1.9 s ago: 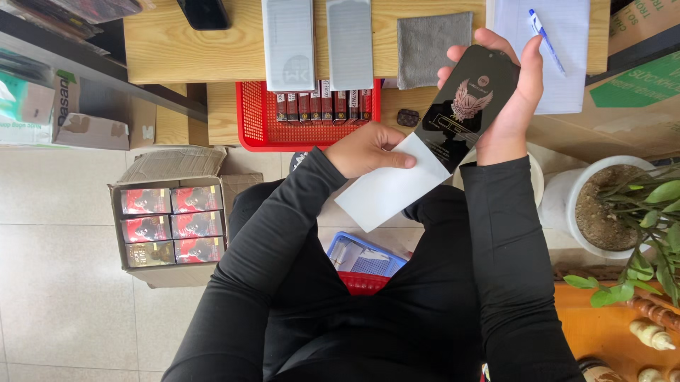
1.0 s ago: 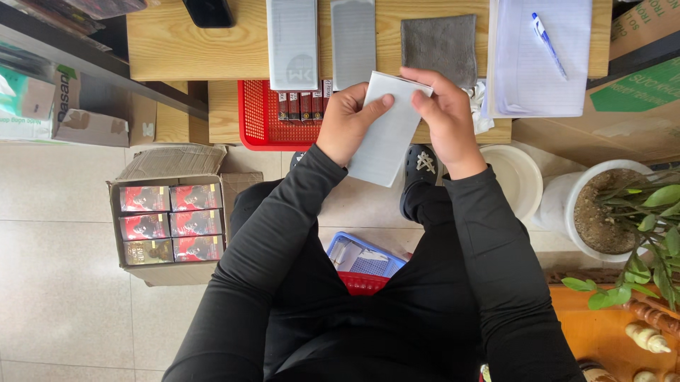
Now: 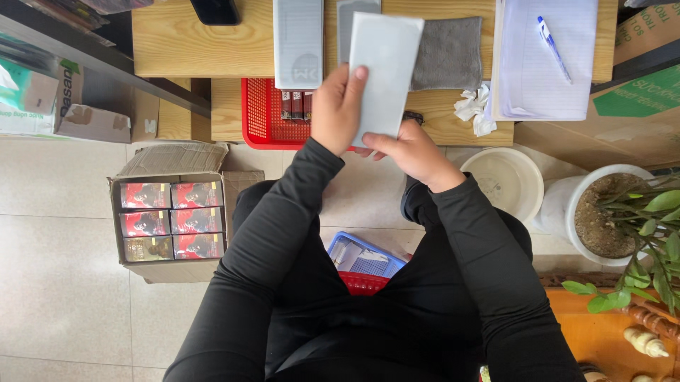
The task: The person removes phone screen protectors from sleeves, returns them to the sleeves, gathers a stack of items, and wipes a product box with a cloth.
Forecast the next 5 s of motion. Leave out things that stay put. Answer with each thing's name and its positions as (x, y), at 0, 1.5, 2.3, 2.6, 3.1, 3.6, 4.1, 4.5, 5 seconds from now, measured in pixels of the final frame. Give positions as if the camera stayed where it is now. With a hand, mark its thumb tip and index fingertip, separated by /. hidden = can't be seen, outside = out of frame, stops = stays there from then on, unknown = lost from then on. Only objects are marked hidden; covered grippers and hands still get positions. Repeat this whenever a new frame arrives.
white paper sleeve: (381, 81) (383, 123) (294, 32) (295, 30) (293, 33) (293, 41) stops
white paper sleeve: (346, 32) (346, 32) (346, 32) (346, 32) (346, 32) (350, 50) (383, 69) (307, 115) (327, 126)
left hand: (362, 74)/(353, 99) (388, 123)/(383, 106) (314, 67)/(293, 42) (318, 68)/(292, 41) (316, 65)/(291, 37) (355, 83)/(358, 96) (382, 114)/(379, 117) (305, 67)/(370, 57) (333, 72)/(401, 87)
right hand: (367, 143)/(357, 143) (442, 78)/(457, 110) (413, 102)/(416, 116) (408, 105)/(409, 116) (400, 111)/(399, 120) (400, 111)/(401, 117) (389, 107)/(393, 122) (356, 149)/(355, 160) (366, 141)/(366, 136)

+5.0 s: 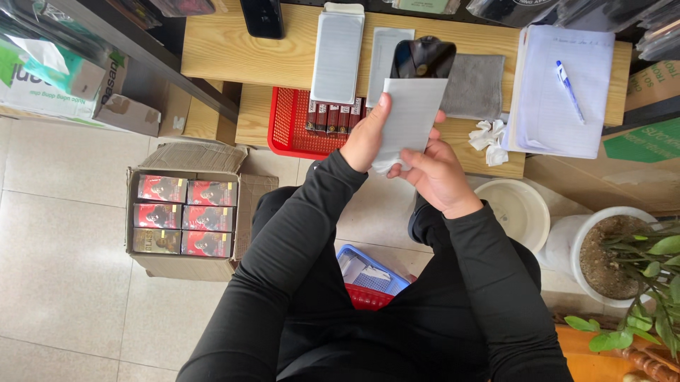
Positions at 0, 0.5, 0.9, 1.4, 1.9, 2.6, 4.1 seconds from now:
white paper sleeve: (408, 125) (397, 115) (388, 125) (431, 202) (425, 196) (380, 152) (389, 94)
black screen protector with eagle print: (422, 62) (402, 41) (398, 40) (505, 118) (469, 129) (406, 149) (400, 139)
left hand: (387, 87)/(441, 107) (373, 81)/(433, 95) (363, 79)/(428, 101) (435, 168)/(480, 193) (429, 132)/(468, 150) (394, 108)/(441, 121) (386, 100)/(417, 108)
right hand: (400, 154)/(400, 149) (402, 147)/(396, 156) (423, 143)/(416, 149) (586, 103)/(524, 56) (544, 100)/(488, 63) (461, 138)/(448, 86) (397, 186)/(385, 140)

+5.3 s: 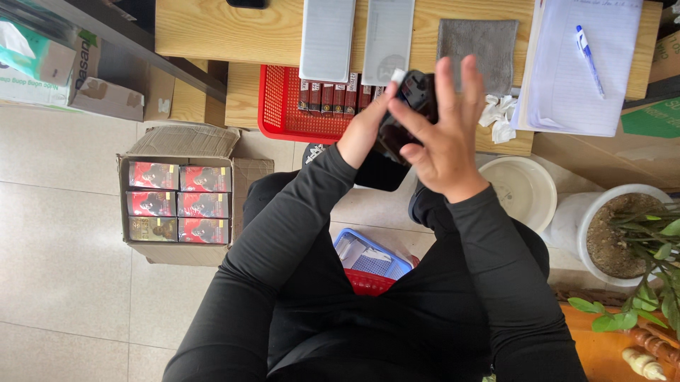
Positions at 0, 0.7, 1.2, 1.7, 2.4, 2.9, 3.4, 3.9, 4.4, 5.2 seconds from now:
white paper sleeve: (396, 79) (408, 93) (380, 71) (353, 48) (353, 112) (358, 127) (354, 122) (362, 97) (401, 130) (419, 103)
black screen protector with eagle print: (398, 129) (407, 141) (401, 129) (382, 100) (359, 75) (353, 73) (361, 78) (385, 90) (422, 139) (436, 129)
left hand: (396, 88)/(422, 88) (410, 104)/(436, 109) (382, 82)/(428, 89) (353, 59)/(394, 56) (312, 42)/(332, 16) (300, 41)/(334, 15) (315, 39)/(339, 17) (364, 51)/(376, 21) (438, 137)/(444, 74) (442, 140)/(430, 65)
right hand: (409, 156)/(393, 107) (426, 148)/(416, 89) (448, 133)/(452, 70) (440, 147)/(413, 93) (400, 187)/(377, 135) (425, 163)/(402, 117) (407, 177)/(386, 133) (396, 192)/(370, 146) (452, 144)/(424, 101) (458, 108)/(466, 57)

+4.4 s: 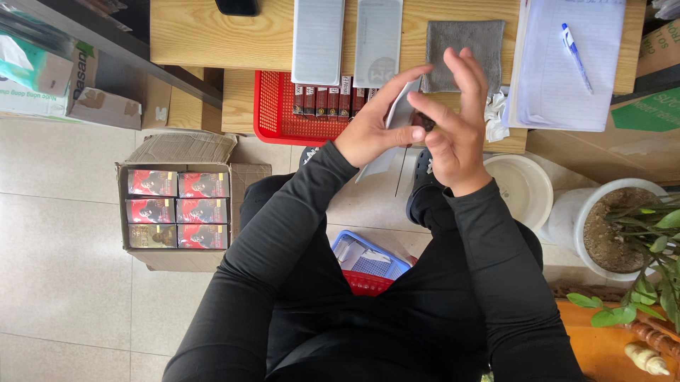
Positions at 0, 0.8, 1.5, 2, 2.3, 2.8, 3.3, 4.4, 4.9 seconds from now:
white paper sleeve: (389, 129) (406, 103) (395, 117) (395, 122) (395, 123) (393, 129) (395, 129) (402, 111) (404, 93)
black screen protector with eagle print: (409, 138) (424, 128) (455, 122) (453, 126) (450, 129) (445, 130) (448, 129) (462, 122) (509, 83)
left hand: (425, 135)/(429, 74) (429, 138)/(416, 65) (417, 106)/(420, 78) (421, 110)/(425, 96) (408, 99)/(412, 113) (408, 96)/(412, 121) (408, 98)/(418, 113) (395, 93)/(408, 97) (406, 99)/(405, 95)
right hand: (437, 141)/(410, 101) (443, 106)/(450, 56) (512, 86)/(474, 49) (506, 99)/(469, 60) (499, 104)/(462, 66) (484, 112)/(453, 72) (494, 98)/(461, 63) (502, 98)/(485, 57) (601, 80)/(581, 48)

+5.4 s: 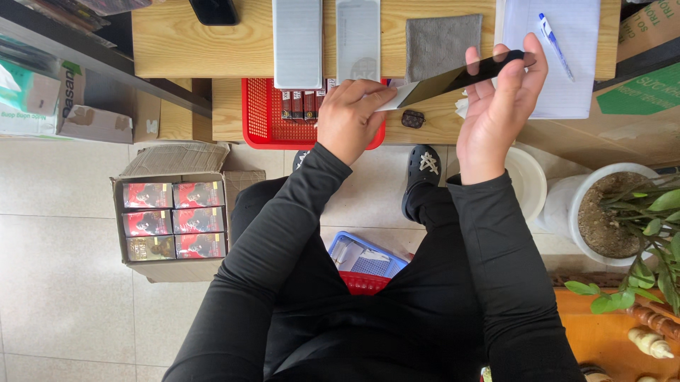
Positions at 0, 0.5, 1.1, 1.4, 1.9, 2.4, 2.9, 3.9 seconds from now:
white paper sleeve: (393, 98) (395, 101) (363, 103) (347, 109) (397, 102) (407, 124) (403, 147) (299, 41)
black screen protector with eagle print: (459, 79) (440, 80) hidden hidden hidden hidden hidden hidden
left hand: (382, 109)/(393, 95) (394, 110)/(396, 99) (346, 65)/(351, 68) (290, 39)/(314, 60) (377, 86)/(370, 103) (401, 111)/(391, 114) (409, 133)/(401, 131) (303, 63)/(286, 34)
right hand: (519, 68)/(525, 47) (460, 80)/(485, 47) (367, 151)/(370, 153) (354, 160)/(350, 170) (375, 141)/(370, 113) (447, 83)/(433, 99) (427, 86)/(449, 126) (397, 133)/(398, 120)

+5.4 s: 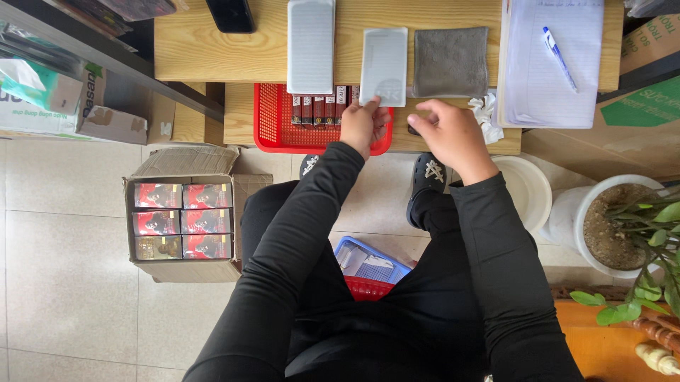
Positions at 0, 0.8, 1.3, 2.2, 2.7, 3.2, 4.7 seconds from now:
translucent white sleeve with round logo: (384, 68) (369, 60) (372, 58) (360, 90) (368, 89) (362, 79) (437, 172)
black screen protector with white label: hidden hidden hidden hidden (377, 37) (364, 24) (501, 104)
left hand: (377, 101)/(379, 105) (365, 97)/(361, 104) (363, 94)/(347, 101) (324, 66)/(400, 67) (338, 74)/(407, 81) (322, 65)/(404, 84) (425, 142)/(473, 173)
right hand: (413, 122)/(417, 113) (402, 135)/(406, 121) (401, 135)/(406, 122) (373, 153)/(371, 162) (378, 147)/(370, 146) (369, 155)/(371, 157) (591, 62)/(533, 46)

